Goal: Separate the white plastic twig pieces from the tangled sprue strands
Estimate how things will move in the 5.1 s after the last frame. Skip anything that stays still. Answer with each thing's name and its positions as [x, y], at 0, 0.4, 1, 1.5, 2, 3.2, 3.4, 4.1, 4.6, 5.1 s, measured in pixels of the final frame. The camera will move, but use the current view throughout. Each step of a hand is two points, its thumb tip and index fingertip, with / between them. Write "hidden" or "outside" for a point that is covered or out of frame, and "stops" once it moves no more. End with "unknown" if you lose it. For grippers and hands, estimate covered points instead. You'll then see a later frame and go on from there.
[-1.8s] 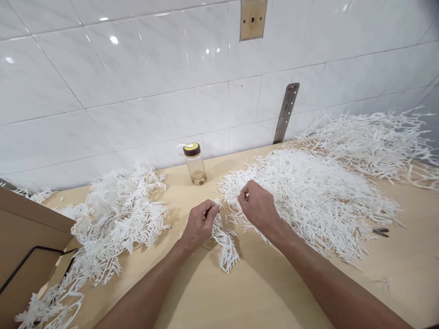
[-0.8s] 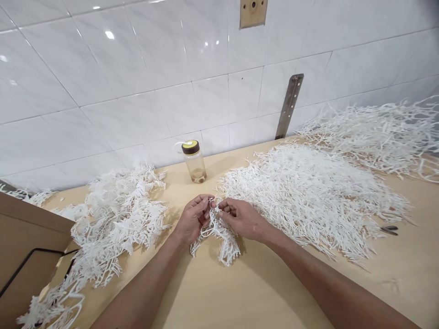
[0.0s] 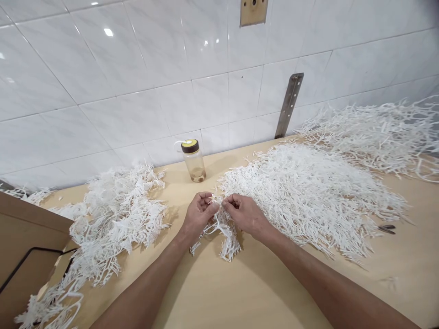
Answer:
small bunch of white plastic twigs on sprue: [222, 229] [221, 229] [219, 233] [220, 234] [218, 235] [215, 238] stops
left hand: [219, 204]/[212, 197] [219, 204]/[213, 204] [221, 206]/[217, 207] [221, 207]/[216, 208] [218, 206]/[215, 213] stops
right hand: [224, 204]/[224, 210] [222, 206]/[221, 207] [222, 203]/[217, 202] [225, 203]/[225, 209] [227, 204]/[225, 208] [225, 203]/[223, 207] [224, 203]/[220, 204] [226, 206]/[225, 211] [224, 206]/[222, 210] [225, 205]/[222, 208]

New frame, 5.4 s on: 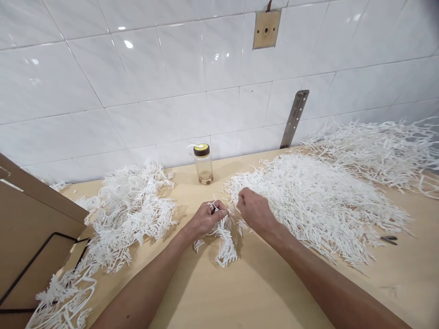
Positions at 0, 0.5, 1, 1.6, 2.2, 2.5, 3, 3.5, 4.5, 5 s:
small bunch of white plastic twigs on sprue: [222, 236] [226, 232] [229, 233] [226, 227] [228, 228] [228, 228] [229, 230] stops
left hand: [232, 212]/[225, 217] [227, 205]/[225, 209] [229, 207]/[227, 212] [227, 203]/[222, 207] [227, 202]/[222, 207] [227, 203]/[222, 209] [229, 205]/[223, 210] stops
right hand: [241, 199]/[238, 204] [234, 203]/[231, 202] [232, 207]/[230, 210] [258, 190]/[257, 189] [229, 207]/[226, 211] [229, 209]/[229, 215] [228, 211]/[230, 214] [229, 210]/[229, 212] [230, 215]/[231, 218] [231, 211]/[229, 214]

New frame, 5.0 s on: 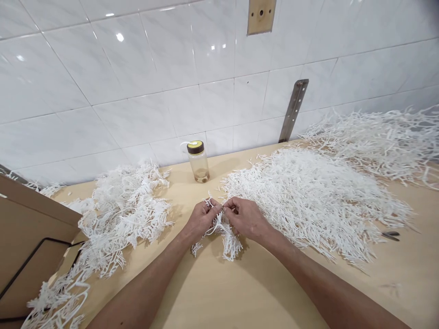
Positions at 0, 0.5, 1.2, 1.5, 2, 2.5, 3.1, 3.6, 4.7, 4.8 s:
small bunch of white plastic twigs on sprue: [224, 232] [228, 233] [225, 226] [224, 224] stops
left hand: [224, 204]/[219, 212] [224, 206]/[222, 212] [219, 203]/[216, 210] [219, 200]/[216, 208] [221, 200]/[218, 208] [224, 203]/[220, 208] [217, 199]/[215, 206] [217, 200]/[212, 204] [219, 200]/[214, 209] [219, 200]/[214, 209]
right hand: [227, 210]/[224, 213] [227, 210]/[226, 214] [240, 201]/[239, 203] [242, 197]/[240, 198] [225, 206]/[223, 208] [227, 206]/[224, 209] [249, 189]/[251, 192] [227, 206]/[226, 204] [225, 205]/[224, 209] [226, 204]/[225, 209]

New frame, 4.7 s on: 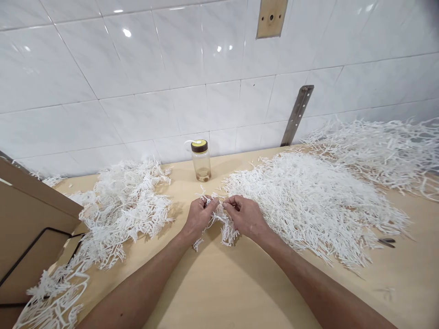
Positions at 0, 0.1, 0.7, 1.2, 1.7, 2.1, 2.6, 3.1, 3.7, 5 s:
right hand: [226, 204]/[224, 208] [227, 203]/[226, 208] [226, 206]/[222, 208] [230, 204]/[227, 207] [227, 203]/[226, 206] [246, 194]/[244, 195] [231, 203]/[227, 204] [226, 208]/[224, 209] [226, 208]/[224, 214] [226, 206]/[224, 209]

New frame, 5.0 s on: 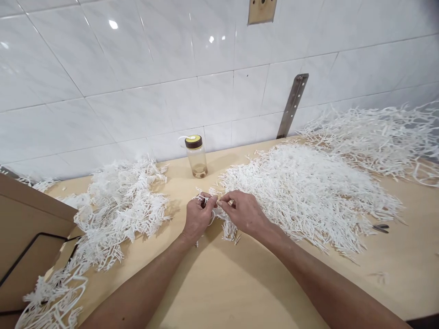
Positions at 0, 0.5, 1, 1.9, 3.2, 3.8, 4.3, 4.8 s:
small bunch of white plastic twigs on sprue: [224, 219] [219, 219] [206, 208] [216, 210] [221, 220] [219, 222] [207, 206] [206, 202]
left hand: [217, 197]/[214, 204] [218, 197]/[214, 205] [209, 190]/[206, 200] [214, 191]/[214, 196] [220, 212]/[220, 208] [222, 200]/[221, 206] [202, 184]/[198, 195] [196, 182]/[193, 190]
right hand: [223, 201]/[221, 205] [224, 207]/[225, 212] [218, 218]/[219, 220] [222, 202]/[222, 205] [230, 201]/[236, 206] [224, 194]/[227, 202] [198, 324]/[190, 321] [232, 201]/[232, 206]

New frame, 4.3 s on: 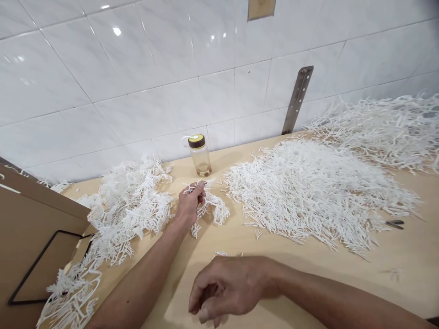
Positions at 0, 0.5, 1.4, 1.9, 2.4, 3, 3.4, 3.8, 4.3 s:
small bunch of white plastic twigs on sprue: [211, 204] [210, 199] [226, 215] [227, 222] stops
left hand: [205, 183]/[202, 193] [200, 180]/[197, 188] [222, 193]/[221, 203] [227, 198]/[221, 205] [229, 199]/[220, 206] [228, 198]/[219, 205] [226, 196]/[215, 205] stops
right hand: [204, 315]/[197, 312] [236, 198]/[236, 204] [231, 193]/[228, 194] [232, 193]/[229, 196] [237, 197]/[232, 201] [232, 198]/[229, 194] [234, 195]/[226, 192] [232, 196]/[227, 199] [234, 204]/[235, 207]

